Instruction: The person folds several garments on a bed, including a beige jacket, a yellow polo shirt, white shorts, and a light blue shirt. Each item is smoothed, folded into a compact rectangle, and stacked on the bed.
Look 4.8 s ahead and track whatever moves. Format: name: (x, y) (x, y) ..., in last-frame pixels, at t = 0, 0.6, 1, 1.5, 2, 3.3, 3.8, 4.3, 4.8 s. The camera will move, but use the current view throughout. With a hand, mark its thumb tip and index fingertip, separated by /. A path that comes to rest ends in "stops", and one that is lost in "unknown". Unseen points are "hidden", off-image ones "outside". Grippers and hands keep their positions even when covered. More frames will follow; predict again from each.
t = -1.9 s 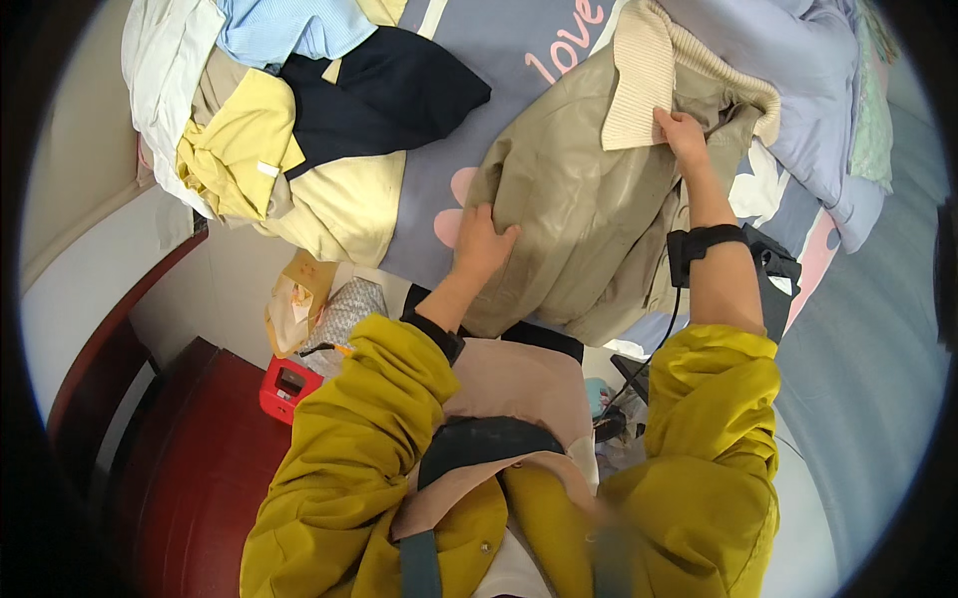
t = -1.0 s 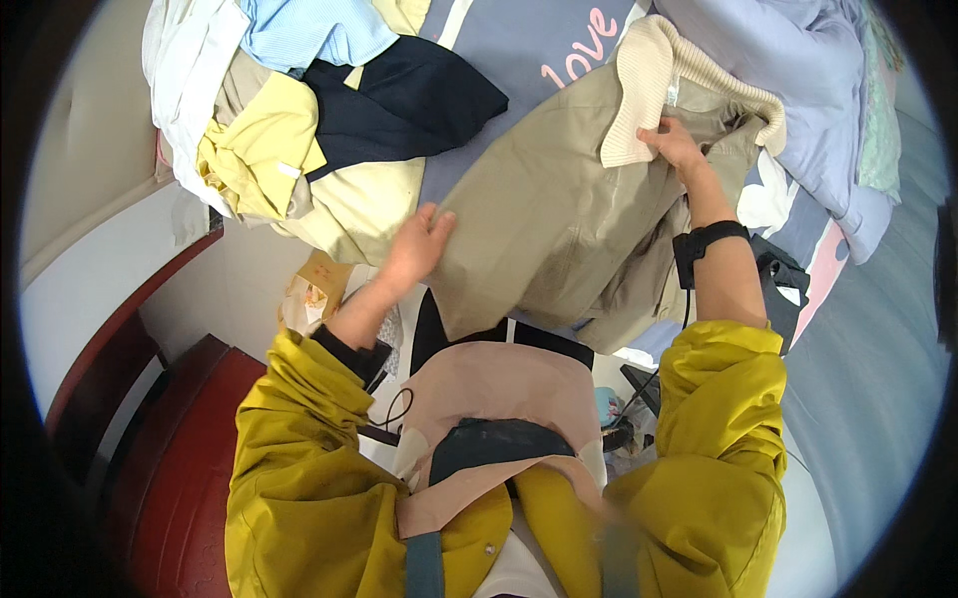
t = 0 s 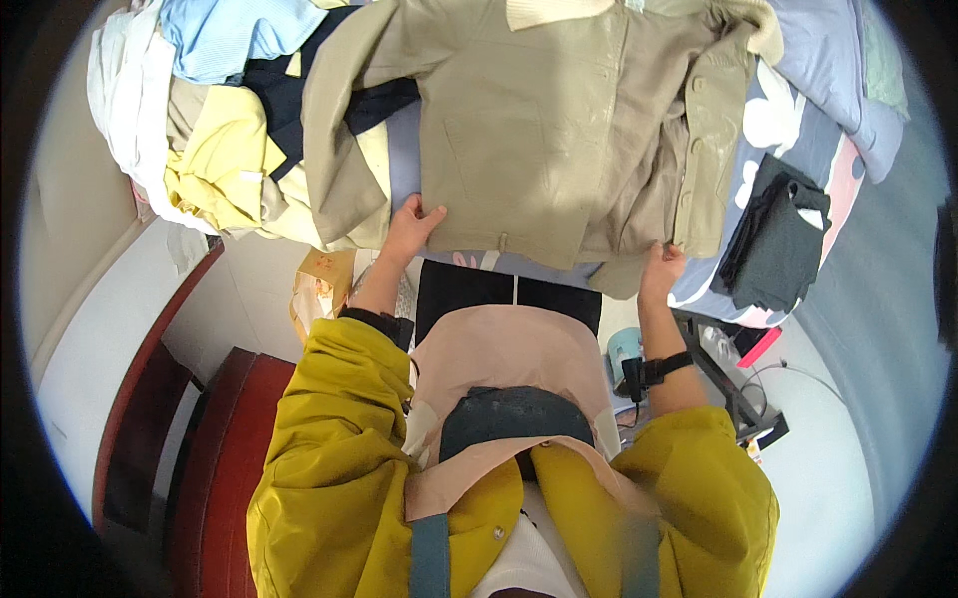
beige jacket with knit collar: (576, 127) (564, 148) (560, 182) (594, 170) (621, 203) (581, 179) (598, 181) (572, 186) (572, 187)
left hand: (441, 206)/(432, 198) (449, 222)/(436, 224) (445, 278)/(418, 270) (577, 54)/(579, 13) (531, 115)/(547, 96) (581, 179)/(579, 173) (549, 171)/(544, 173) (548, 145)/(538, 149) (560, 194)/(549, 189)
right hand: (653, 240)/(662, 242) (645, 246)/(650, 241) (648, 339)/(658, 337) (671, 120)/(693, 95) (748, 197)/(729, 177) (677, 242)/(693, 237) (705, 257)/(709, 246) (635, 253)/(639, 238) (733, 258)/(738, 250)

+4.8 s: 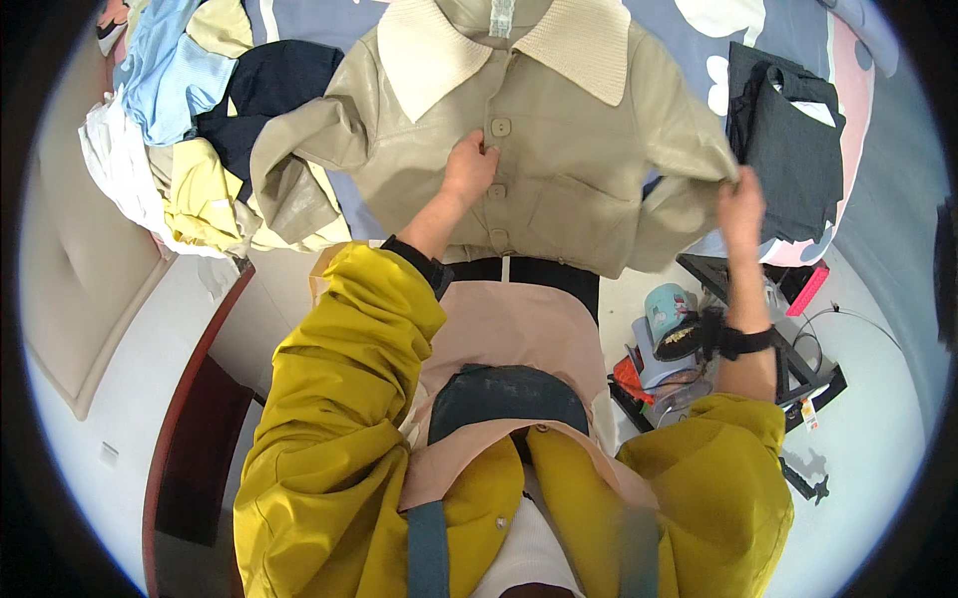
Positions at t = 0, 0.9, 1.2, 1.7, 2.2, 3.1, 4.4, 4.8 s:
beige jacket with knit collar: (506, 138) (511, 131) (513, 128) (554, 167) (517, 129) (490, 138) (518, 130) (517, 124)
left hand: (498, 147)/(489, 146) (497, 153)/(490, 157) (485, 155)/(481, 162) (452, 125)/(460, 138) (393, 143)/(396, 148) (319, 217)/(300, 239) (322, 228)/(328, 214) (355, 203)/(361, 207)
right hand: (727, 180)/(733, 169) (709, 227)/(687, 230) (725, 244)/(722, 243) (649, 277)/(676, 244) (679, 111)/(677, 101) (653, 149)/(654, 132) (624, 182)/(625, 171) (641, 156)/(648, 153)

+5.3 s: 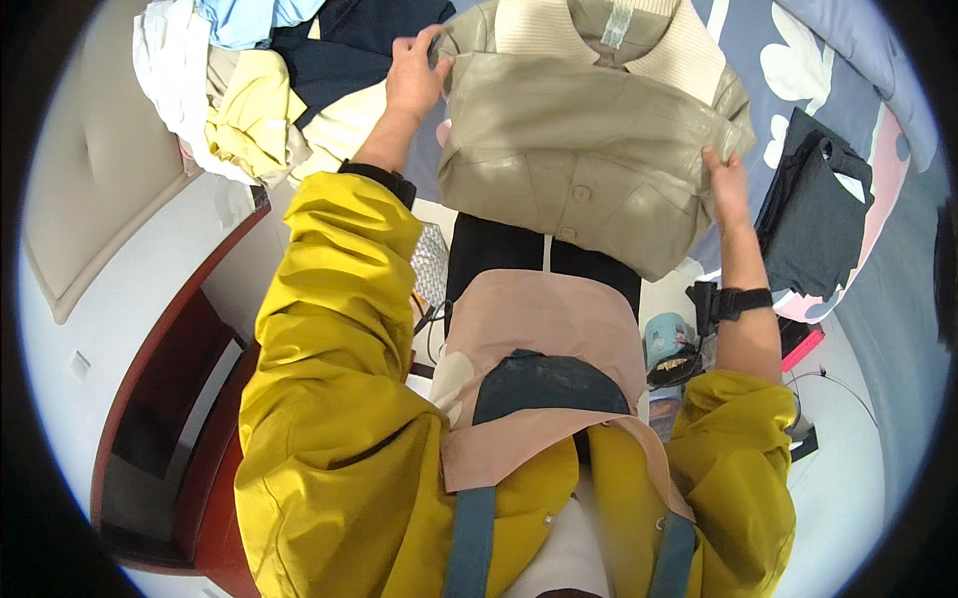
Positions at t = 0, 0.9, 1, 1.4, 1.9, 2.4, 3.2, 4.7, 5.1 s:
beige jacket with knit collar: (591, 132) (590, 131) (588, 132) (571, 126) (525, 116) (511, 129) (499, 128) (535, 142) (562, 166)
left hand: (449, 65)/(442, 43) (636, 156)/(628, 125) (651, 170)/(634, 134) (643, 176)/(621, 158) (493, 145)/(494, 137) (441, 124)/(435, 119) (442, 102)/(445, 114) (470, 168)/(439, 159) (473, 170)/(458, 162)
right hand: (699, 151)/(703, 153) (685, 208)/(697, 190) (678, 207)/(689, 184) (666, 187)/(664, 165) (573, 148)/(580, 130) (486, 272)/(487, 258) (550, 138)/(553, 132) (582, 162)/(584, 158) (611, 187)/(598, 182)

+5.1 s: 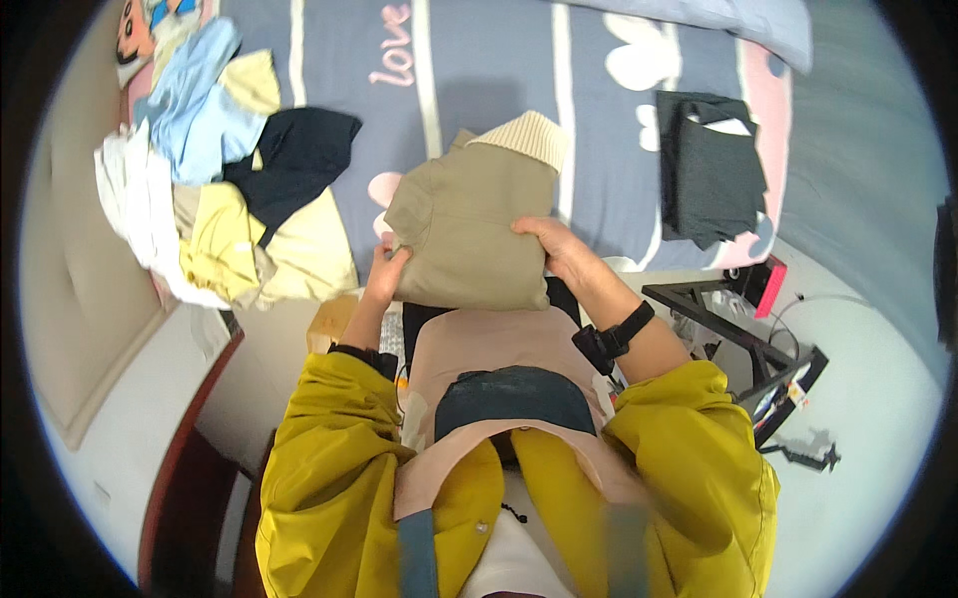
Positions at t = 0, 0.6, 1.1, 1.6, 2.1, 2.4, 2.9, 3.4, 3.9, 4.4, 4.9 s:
beige jacket with knit collar: (476, 221) (809, 185) (724, 172) stops
yellow polo shirt: (219, 242) (219, 242) (219, 242) (219, 242) (219, 242) (219, 242) (220, 248) (216, 245) (107, 399) outside (816, 540)
left hand: (410, 248)/(398, 245) (435, 219)/(423, 218) (437, 250)/(422, 249) (480, 229)/(462, 227) (461, 232)/(441, 232) (377, 250)/(365, 255) (259, 265)/(256, 282) (243, 252)/(249, 255) (101, 387)/(107, 386) unknown
right hand: (515, 223)/(508, 223) (809, 229)/(796, 205) (727, 212)/(718, 209) (712, 208)/(740, 198) (696, 209)/(708, 187) (688, 231)/(691, 221) (612, 248)/(614, 238) (574, 237)/(577, 219) (517, 220)/(510, 185) unknown

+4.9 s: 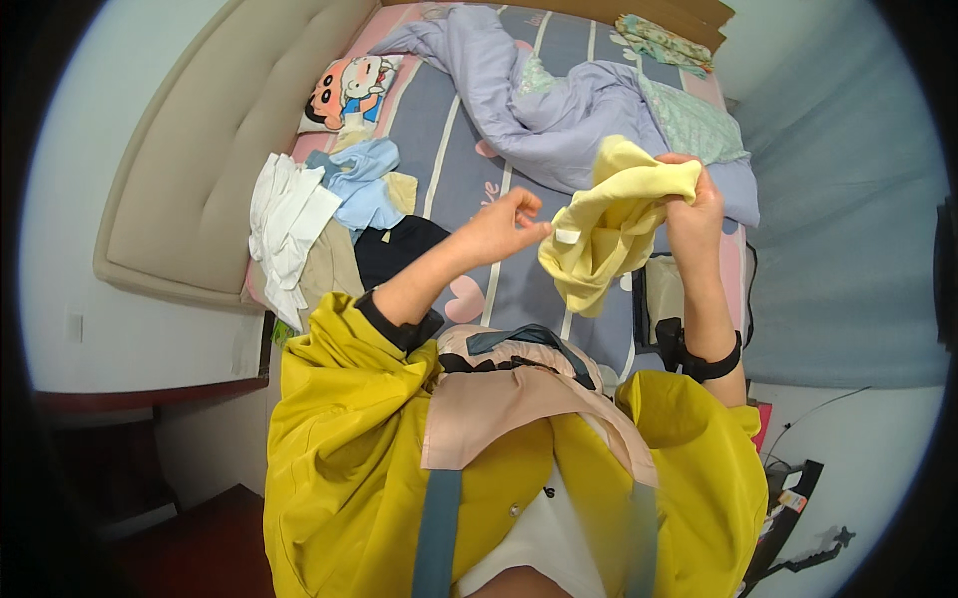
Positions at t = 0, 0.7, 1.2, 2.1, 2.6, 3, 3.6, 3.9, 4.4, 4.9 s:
yellow polo shirt: (606, 221) (597, 239) (549, 221) (619, 270) (585, 247) (578, 257) (510, 209) (488, 190) (498, 220) (518, 245)
left hand: (551, 234)/(535, 206) (553, 167)/(552, 161) (575, 165)/(567, 158) (579, 251)/(588, 216) (559, 213)/(550, 204) (557, 229)/(566, 208) (506, 105)/(504, 102) (481, 93)/(480, 94) (408, 135)/(414, 137) (413, 155)/(418, 158)
right hand: (660, 187)/(655, 163) (684, 245)/(689, 233) (620, 264)/(623, 242) (655, 202)/(656, 193) (650, 204)/(644, 187) (635, 205)/(632, 190) (569, 279)/(562, 253) (540, 263)/(539, 232) (585, 251)/(592, 244) (596, 276)/(608, 266)

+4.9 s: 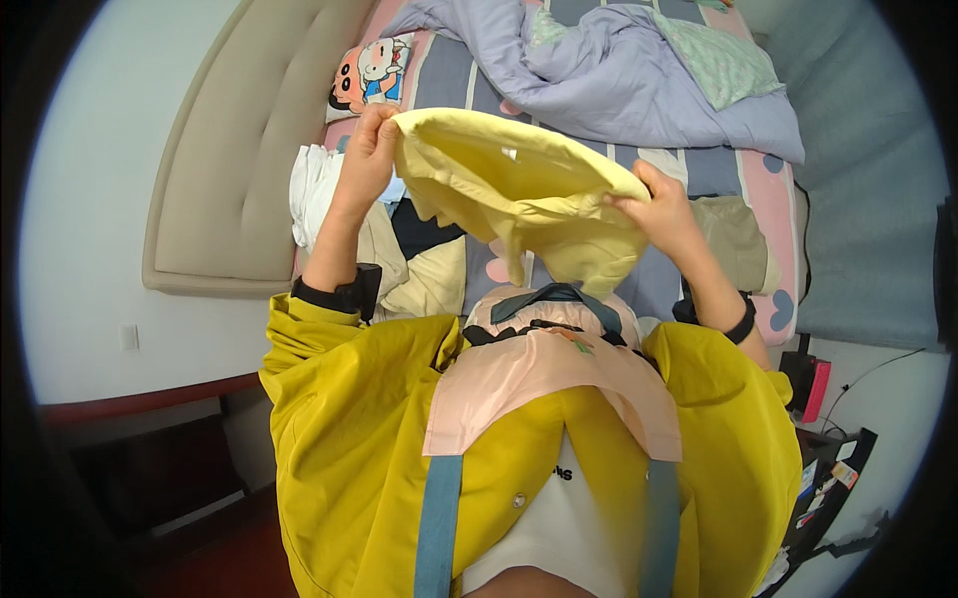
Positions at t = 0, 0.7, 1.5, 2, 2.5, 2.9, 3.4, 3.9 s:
yellow polo shirt: (516, 191) (566, 233) (580, 274) (577, 239) (572, 242) (567, 238) (569, 240) (575, 230)
left hand: (396, 120)/(403, 123) (481, 239)/(462, 213) (524, 245)/(519, 245) (536, 184)/(527, 185) (510, 213)/(502, 215) (489, 204)/(483, 201) (546, 173)/(542, 171) (560, 169)/(554, 165)
right hand: (604, 215)/(618, 203) (679, 245)/(680, 235) (636, 250)/(641, 248) (625, 187)/(634, 187) (624, 185)/(634, 184) (624, 184)/(631, 181) (609, 172)/(615, 173) (657, 202)/(660, 210)

